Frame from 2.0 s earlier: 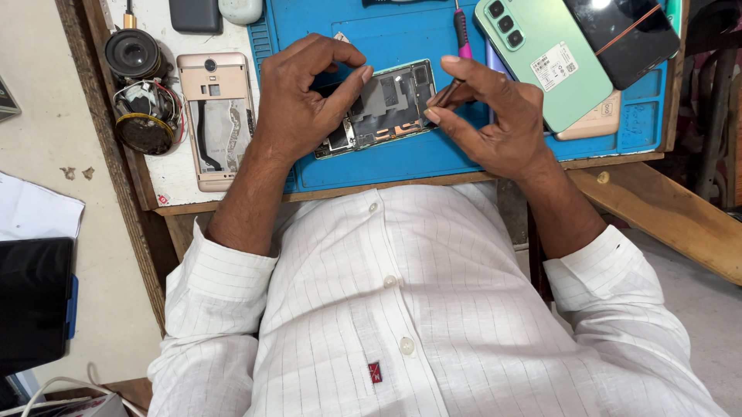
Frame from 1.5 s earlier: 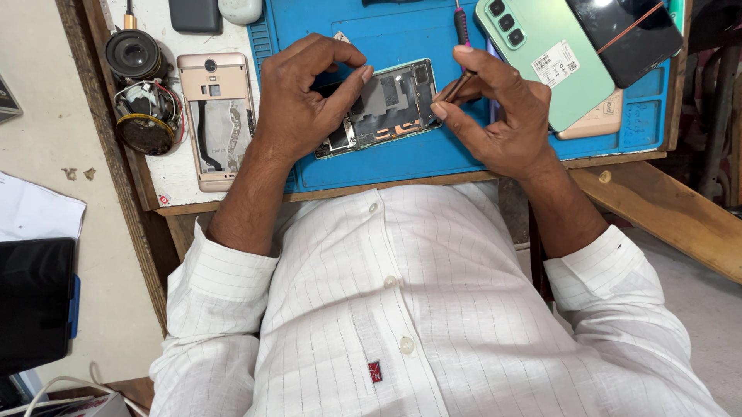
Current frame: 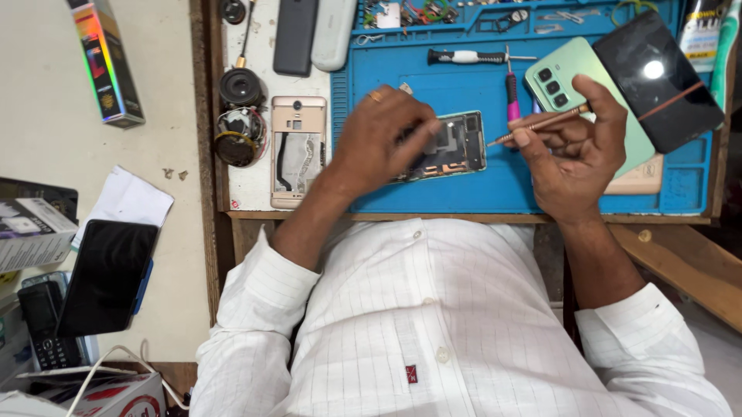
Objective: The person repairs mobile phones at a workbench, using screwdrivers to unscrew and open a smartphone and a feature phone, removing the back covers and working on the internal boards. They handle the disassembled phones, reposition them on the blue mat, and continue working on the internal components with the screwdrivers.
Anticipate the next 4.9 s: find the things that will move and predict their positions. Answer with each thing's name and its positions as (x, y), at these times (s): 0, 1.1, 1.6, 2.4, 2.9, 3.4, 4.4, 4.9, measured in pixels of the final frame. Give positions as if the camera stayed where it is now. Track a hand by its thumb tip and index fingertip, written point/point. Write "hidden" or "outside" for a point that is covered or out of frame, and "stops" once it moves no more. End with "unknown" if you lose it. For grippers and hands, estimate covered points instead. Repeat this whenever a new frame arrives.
opened Sony smartphone with green frame: (436, 147) (424, 142) (422, 148) (422, 148) (422, 148) (424, 151) (413, 127) (435, 110)
copper precision screwdriver: (540, 124) (548, 117) (547, 118) (558, 120) (554, 124) (558, 120) (465, 145) (477, 135)
left hand: (436, 126)/(428, 123) (458, 153)/(455, 147) (409, 86)/(403, 83) (403, 85)/(397, 81) (405, 92)/(394, 93) (407, 185)/(395, 123) (424, 121)/(407, 97) (392, 89)/(384, 41)
right hand: (523, 130)/(574, 86) (532, 120)/(594, 79) (533, 121)/(599, 80) (542, 128)/(609, 83) (540, 132)/(605, 88) (552, 122)/(594, 86) (453, 147)/(445, 134) (460, 137)/(457, 121)

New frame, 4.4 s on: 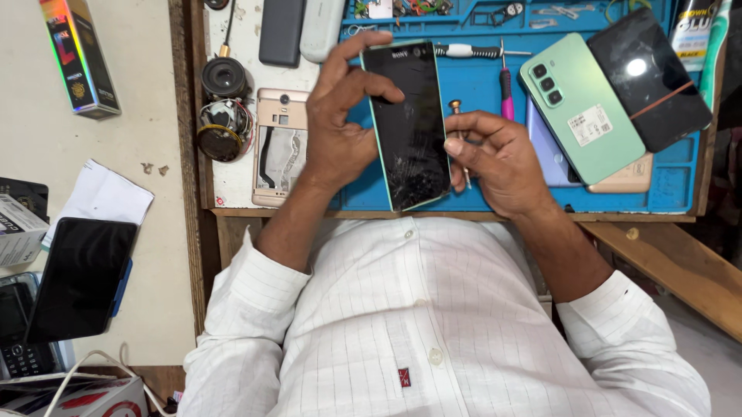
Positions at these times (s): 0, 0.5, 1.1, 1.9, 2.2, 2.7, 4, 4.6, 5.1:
opened Sony smartphone with green frame: (408, 125) (431, 107) (430, 110) (438, 115) (435, 124) (447, 119) (436, 133) stops
copper precision screwdriver: (461, 144) (475, 134) (472, 138) (467, 159) (457, 163) (492, 127) (503, 146) (504, 145) (501, 138)
left hand: (420, 120)/(402, 95) (386, 86)/(379, 36) (388, 88)/(378, 39) (445, 173)/(413, 64) (441, 180)/(418, 72) (418, 121)/(409, 67) (455, 188)/(435, 73) (451, 194)/(434, 85) (447, 183)/(431, 79)
right hand: (450, 146)/(442, 132) (457, 136)/(453, 119) (472, 124)/(455, 128) (436, 187)/(445, 168) (427, 196)/(440, 179) (476, 126)/(473, 107) (477, 162)/(486, 130) (471, 166)/(484, 132) (467, 163)/(479, 123)

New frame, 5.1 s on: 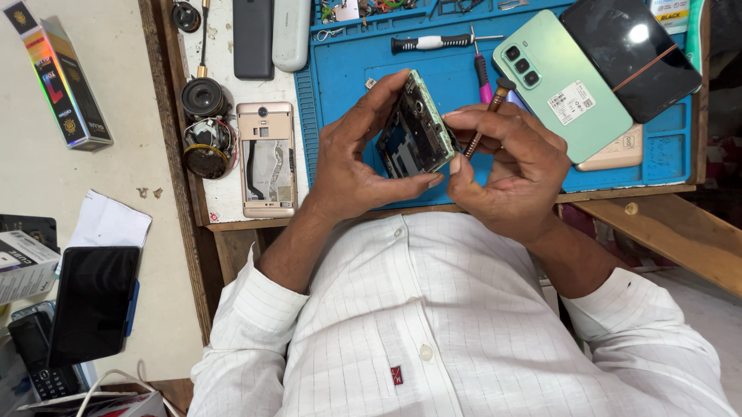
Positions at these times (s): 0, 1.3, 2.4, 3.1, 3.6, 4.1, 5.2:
opened Sony smartphone with green frame: (415, 132) (370, 108) (347, 111) (355, 111) (351, 110) (369, 106) (349, 112)
copper precision screwdriver: (480, 127) (413, 124) (402, 128) (387, 139) (389, 132) (403, 122) (394, 140)
left hand: (435, 177)/(405, 76) (388, 125)/(343, 40) (349, 111)/(340, 45) (355, 129)/(344, 46) (349, 123)/(337, 48) (372, 102)/(335, 43) (354, 132)/(331, 51)
right hand: (450, 156)/(456, 114) (396, 153)/(387, 118) (376, 173)/(380, 101) (374, 157)/(374, 111) (373, 149)/(368, 105) (389, 132)/(381, 104) (378, 154)/(375, 121)

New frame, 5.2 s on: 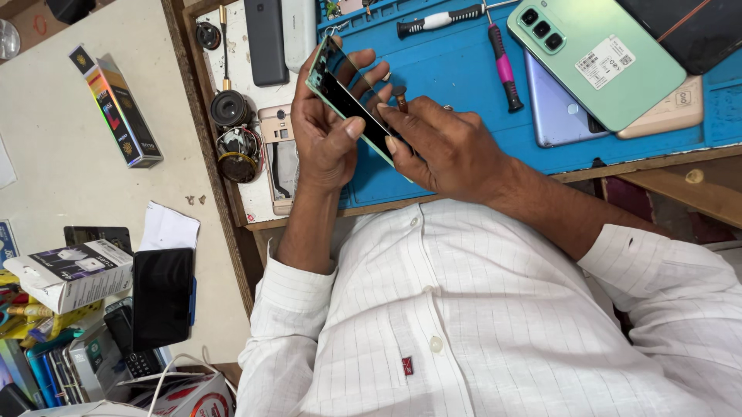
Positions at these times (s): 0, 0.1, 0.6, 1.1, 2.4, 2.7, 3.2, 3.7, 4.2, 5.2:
opened Sony smartphone with green frame: (357, 102) (361, 103) (391, 111) (387, 103) (330, 77) (347, 78) (359, 73) (352, 78) (346, 81) (381, 70)
copper precision screwdriver: (407, 125) (411, 125) (428, 115) (429, 109) hidden hidden (398, 39) (385, 47) (380, 50) hidden
left hand: (361, 123)/(334, 42) (370, 124)/(328, 42) (414, 155)/(361, 70) (399, 150)/(360, 62) (334, 102)/(291, 15) (365, 100)/(299, 21) (381, 101)/(311, 23) (373, 112)/(306, 30) (364, 115)/(301, 29) (350, 75)/(349, 54)
right hand: (392, 142)/(385, 108) (395, 142)/(388, 108) (411, 158)/(403, 98) (411, 131)/(405, 96) (330, 69)/(337, 53) (359, 72)/(359, 53) (379, 63)/(380, 44) (371, 83)/(361, 50) (361, 92)/(358, 55) unknown

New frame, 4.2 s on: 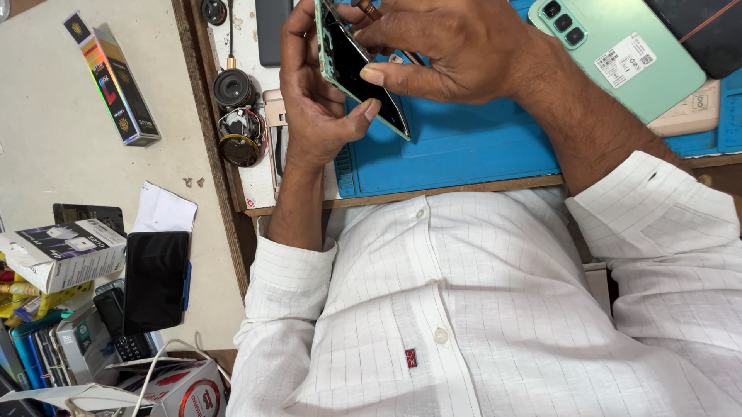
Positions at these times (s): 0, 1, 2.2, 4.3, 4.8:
opened Sony smartphone with green frame: (359, 67) (394, 58) (402, 19) (422, 93) (401, 117)
copper precision screwdriver: (397, 37) hidden outside (439, 49) (408, 73)
left hand: (375, 103)/(316, 10) (363, 61)/(363, 40) (624, 380)/(614, 338) unknown

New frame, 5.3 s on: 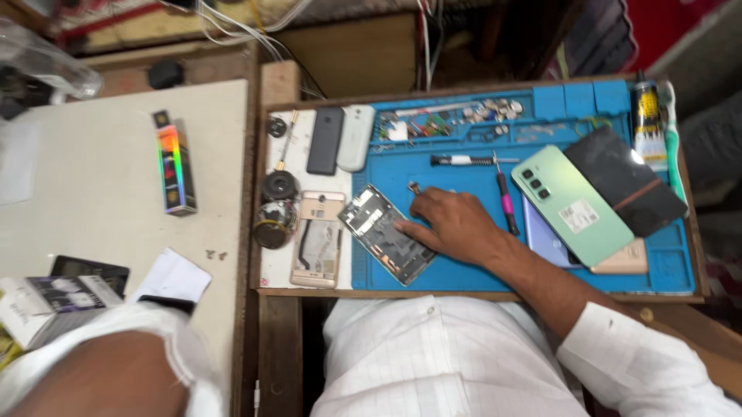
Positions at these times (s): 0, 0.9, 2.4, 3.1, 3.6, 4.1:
copper precision screwdriver: (429, 208) (439, 221) (441, 227) stops
white feature phone: (356, 138) (356, 138) (351, 126) (441, 179) (401, 170) (399, 174)
left hand: outside (330, 164)/(308, 116) (363, 142)/(349, 137) (429, 201)/(429, 162) (414, 187)/(418, 158) (401, 172)/(414, 168)
right hand: (401, 229)/(418, 217) (427, 227)/(428, 207) (424, 219)/(427, 204) (451, 195)/(459, 173) (437, 206)/(431, 189) (424, 218)/(423, 191)

